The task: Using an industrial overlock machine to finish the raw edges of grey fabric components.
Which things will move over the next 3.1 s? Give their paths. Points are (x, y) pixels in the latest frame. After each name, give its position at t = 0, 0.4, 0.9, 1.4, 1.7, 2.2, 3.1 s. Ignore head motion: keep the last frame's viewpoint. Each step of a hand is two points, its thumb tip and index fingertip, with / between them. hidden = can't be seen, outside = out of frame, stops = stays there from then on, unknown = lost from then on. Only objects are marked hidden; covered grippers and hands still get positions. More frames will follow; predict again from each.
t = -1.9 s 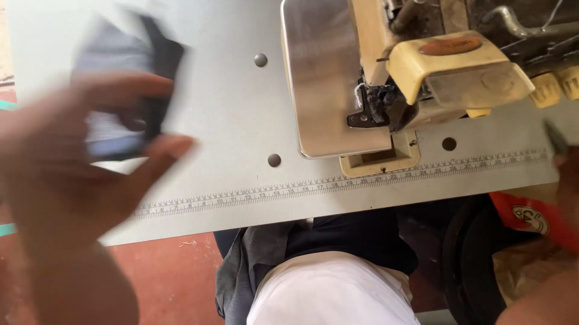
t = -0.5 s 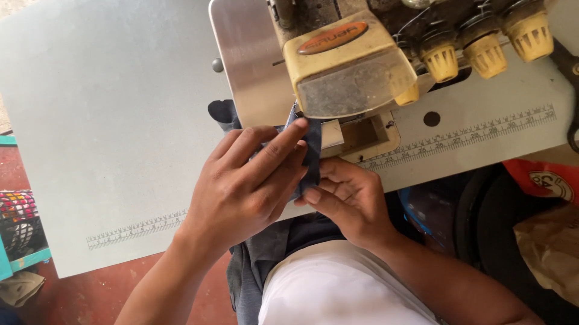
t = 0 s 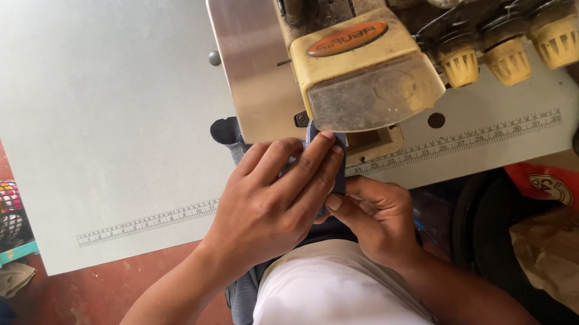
small grey fabric piece: (289, 161) (295, 160) (293, 156) (290, 154) (288, 151) (276, 136) (260, 91)
left hand: (328, 181)/(336, 149) (332, 165)/(342, 137) (338, 167)/(335, 142) (339, 164)/(332, 138) (349, 168)/(334, 142) (334, 171)/(333, 162) (314, 172)/(321, 122)
right hand: (330, 202)/(325, 208) (339, 193)/(337, 203) (341, 187)/(340, 196) (340, 182)/(337, 192) (344, 176)/(338, 178) (342, 162)/(336, 166) (380, 122)/(396, 102)

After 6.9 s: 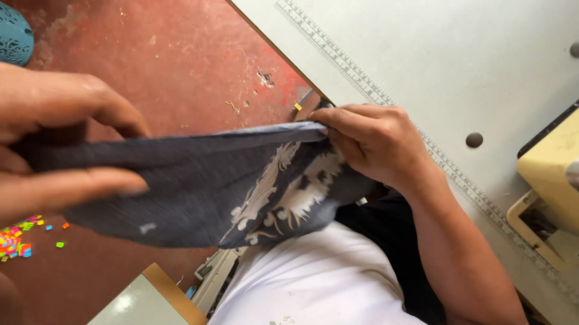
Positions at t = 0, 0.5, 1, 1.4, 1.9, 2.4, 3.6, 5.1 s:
grey embroidered garment with zipper: (217, 185) (262, 110) (534, 140) outside outside outside outside (570, 179)
right hand: (333, 123)/(316, 116) (295, 171)/(309, 162) (438, 289)/(434, 285) (528, 264)/(555, 245) (537, 268)/(521, 295) (489, 257)/(498, 276) (535, 276)/(525, 306) (492, 258)/(511, 296)

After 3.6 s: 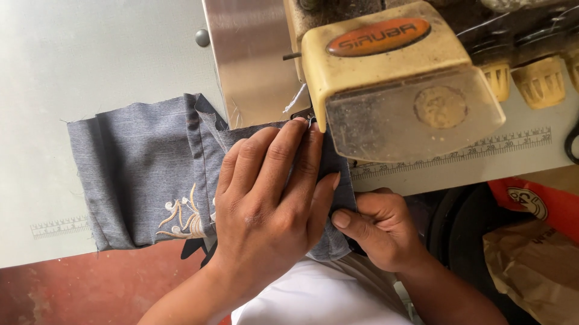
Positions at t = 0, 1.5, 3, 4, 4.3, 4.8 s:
grey embroidered garment with zipper: (206, 181) (218, 189) (208, 143) (213, 146) (204, 139) (208, 122)
left hand: (334, 170)/(315, 130) (298, 102)/(286, 52) (304, 178)/(333, 146) (180, 184)/(135, 153) (142, 75)/(118, 32) (312, 199)/(327, 177)
right hand: (339, 217)/(372, 233) (327, 215)/(368, 226) (333, 234)/(330, 237) (328, 219)/(328, 224) (334, 229)/(349, 244) (355, 239)/(382, 257)

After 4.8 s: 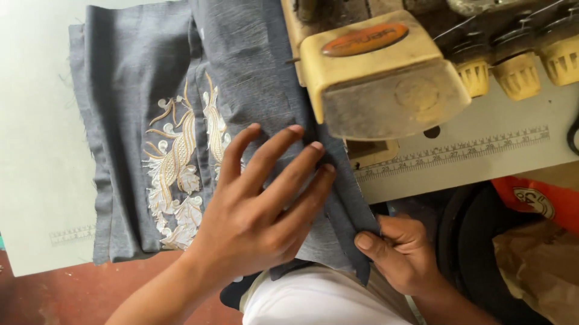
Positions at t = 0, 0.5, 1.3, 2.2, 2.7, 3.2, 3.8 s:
grey embroidered garment with zipper: (217, 126) (202, 115) (203, 104) (192, 94) (177, 90) (129, 120) (91, 157)
left hand: (314, 192)/(327, 172) (311, 186)/(314, 140) (341, 227)/(334, 157) (308, 218)/(327, 152) (305, 186)/(311, 105) (257, 163)/(237, 130) (203, 168)/(216, 170)
right hand: (358, 237)/(386, 256) (335, 213)/(356, 232) (330, 189)/(350, 210) (298, 207)/(293, 188) (271, 207)/(287, 214) (537, 72)/(565, 35) outside

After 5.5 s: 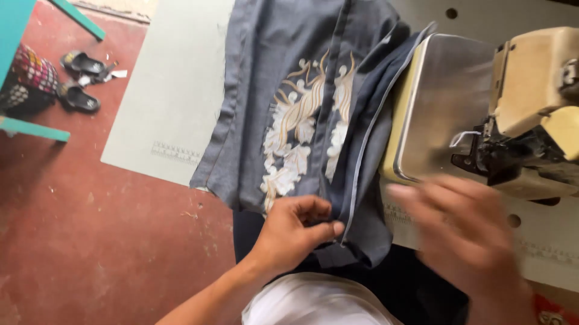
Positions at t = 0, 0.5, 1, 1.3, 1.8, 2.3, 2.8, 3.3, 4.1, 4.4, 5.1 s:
grey embroidered garment with zipper: (303, 122) (241, 157) (264, 182) (312, 140) (306, 149) (312, 153) (316, 154) (316, 152) (351, 152) (370, 158) (359, 166)
left hand: (341, 228)/(328, 222) (122, 205)/(124, 192) (386, 90)/(426, 83) (427, 168)/(467, 164) (441, 165)/(429, 179) (444, 177)/(440, 181) (442, 183)/(440, 179) (442, 192)/(450, 172) (484, 235)/(484, 187) (504, 237)/(486, 180) (501, 240)/(495, 183)
right hand: (427, 201)/(398, 194) (252, 196)/(259, 187) (359, 268)/(361, 240) (426, 219)/(430, 244) (437, 218)/(426, 228) (430, 220)/(417, 220) (403, 230)/(412, 239) (411, 231)/(419, 247) (422, 259)/(434, 275) (435, 250)/(427, 262) (431, 242)/(430, 257)

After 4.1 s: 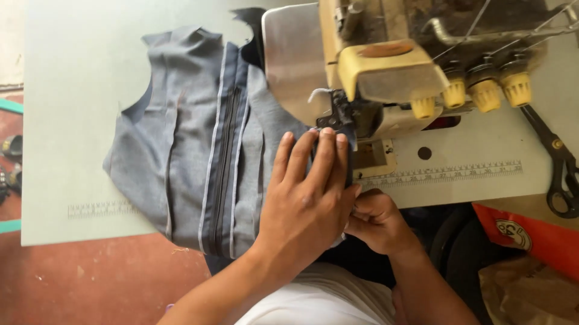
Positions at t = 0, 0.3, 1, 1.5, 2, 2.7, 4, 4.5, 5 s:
grey embroidered garment with zipper: (226, 149) (241, 149) (235, 160) (237, 148) (244, 123) (246, 116) (243, 128) (265, 115) (259, 100)
left hand: (359, 182)/(342, 138) (372, 179)/(345, 131) (372, 182)/(350, 131) (345, 178)/(346, 150) (348, 149)/(341, 119) (341, 164)/(337, 166) (254, 172)/(226, 139) (327, 164)/(359, 153) (326, 165)/(348, 136)
right hand: (340, 220)/(359, 230) (347, 208)/(346, 221) (348, 200)/(353, 214) (348, 210)/(353, 222) (346, 196)/(357, 211) (340, 218)/(353, 230) (339, 221)/(349, 234) (356, 233)/(378, 250) (344, 207)/(360, 223)

